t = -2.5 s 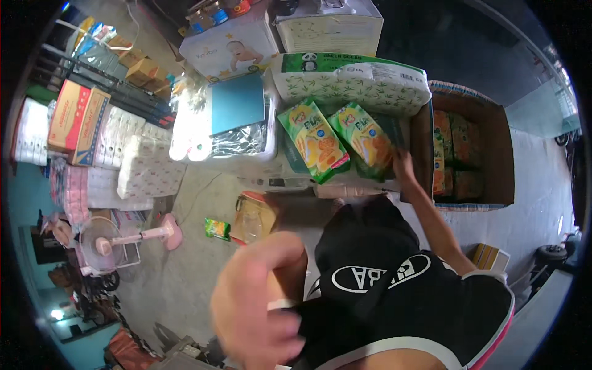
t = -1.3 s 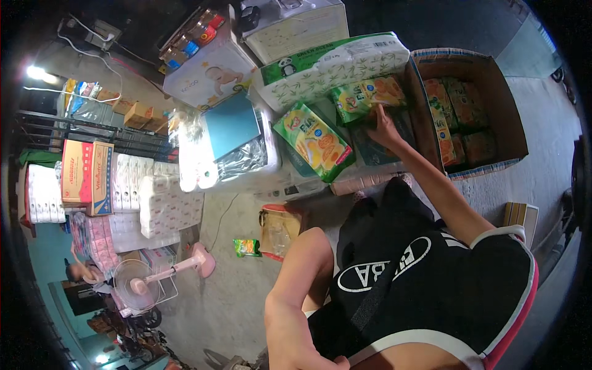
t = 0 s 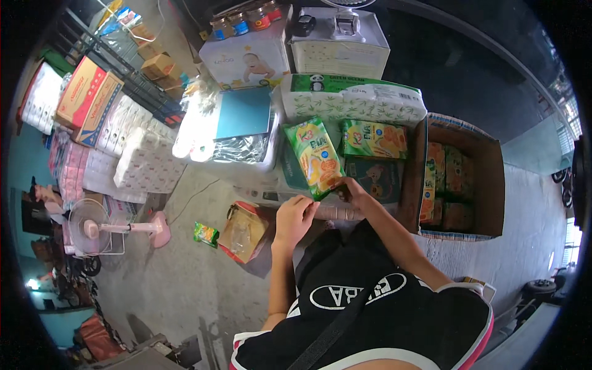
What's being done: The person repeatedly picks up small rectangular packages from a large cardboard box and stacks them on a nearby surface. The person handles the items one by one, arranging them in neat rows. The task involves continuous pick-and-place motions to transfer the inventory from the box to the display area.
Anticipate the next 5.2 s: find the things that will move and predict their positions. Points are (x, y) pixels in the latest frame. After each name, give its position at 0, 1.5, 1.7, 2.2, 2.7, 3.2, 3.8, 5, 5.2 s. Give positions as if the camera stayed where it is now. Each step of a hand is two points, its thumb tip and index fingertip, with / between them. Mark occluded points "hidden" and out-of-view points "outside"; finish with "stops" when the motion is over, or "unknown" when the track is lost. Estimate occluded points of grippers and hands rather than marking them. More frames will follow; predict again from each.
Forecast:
green and yellow Pia cake package: (315, 157) (320, 192) (336, 228) (388, 240) (423, 237) (476, 199) (444, 190) (441, 186) (437, 184)
left hand: (317, 205)/(312, 206) (298, 205)/(282, 206) (307, 220)/(310, 213) (346, 231)/(345, 223) (382, 230)/(363, 221) (457, 189)/(438, 173) (417, 219)/(411, 214) (424, 203)/(425, 192) (424, 211)/(428, 196)
right hand: (338, 181)/(332, 186) (347, 211)/(348, 217) (355, 232)/(365, 238) (404, 241)/(413, 241) (431, 246)/(435, 247) (460, 239)/(455, 236) (447, 182)/(451, 182) (436, 189)/(437, 187) (434, 186)/(437, 184)

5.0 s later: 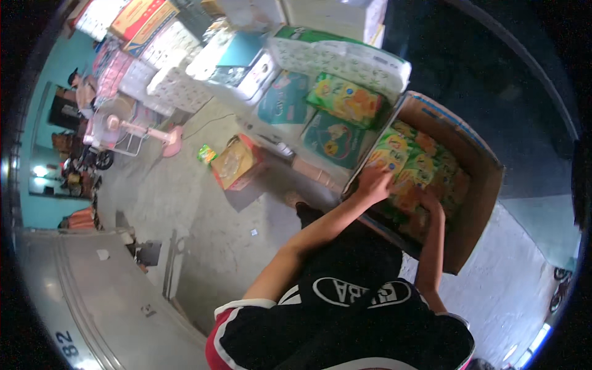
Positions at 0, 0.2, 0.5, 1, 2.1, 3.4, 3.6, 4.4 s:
green and yellow Pia cake package: (346, 100) (346, 100) (346, 100) (346, 100) (346, 100) (333, 99) (329, 116) (462, 192)
left hand: (385, 188)/(391, 177) (385, 198)/(395, 184) (390, 195)/(399, 178) (383, 189)/(390, 183) (386, 188)/(393, 182) (335, 114)/(337, 115) (318, 113)/(319, 110) (451, 200)/(446, 198)
right hand: (416, 189)/(421, 188) (416, 185)/(423, 187) (417, 187)/(424, 188) (415, 184)/(421, 185) (417, 186)/(422, 183) (388, 208)/(390, 196) (387, 208)/(390, 192) (467, 199)/(476, 189)

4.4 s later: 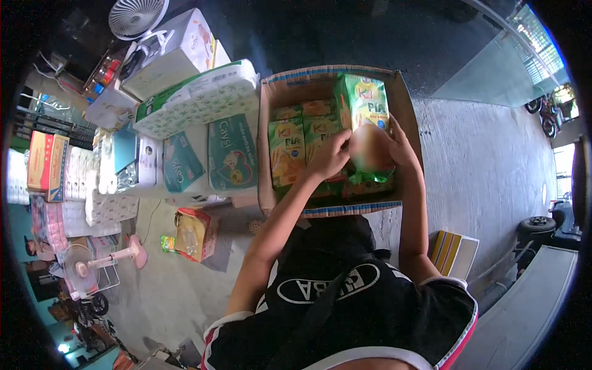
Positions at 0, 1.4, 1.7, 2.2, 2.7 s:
green and yellow Pia cake package: (366, 128) (354, 145) (361, 147) (354, 149) (354, 149)
left hand: (359, 143)/(356, 144) (337, 167)/(335, 162) (342, 172)/(342, 173) (209, 228)/(213, 226) (208, 201)/(212, 200)
right hand: (377, 128)/(382, 113) (357, 162)/(361, 143) (365, 157)/(367, 146) (363, 119)/(367, 112) (212, 190)/(205, 178)

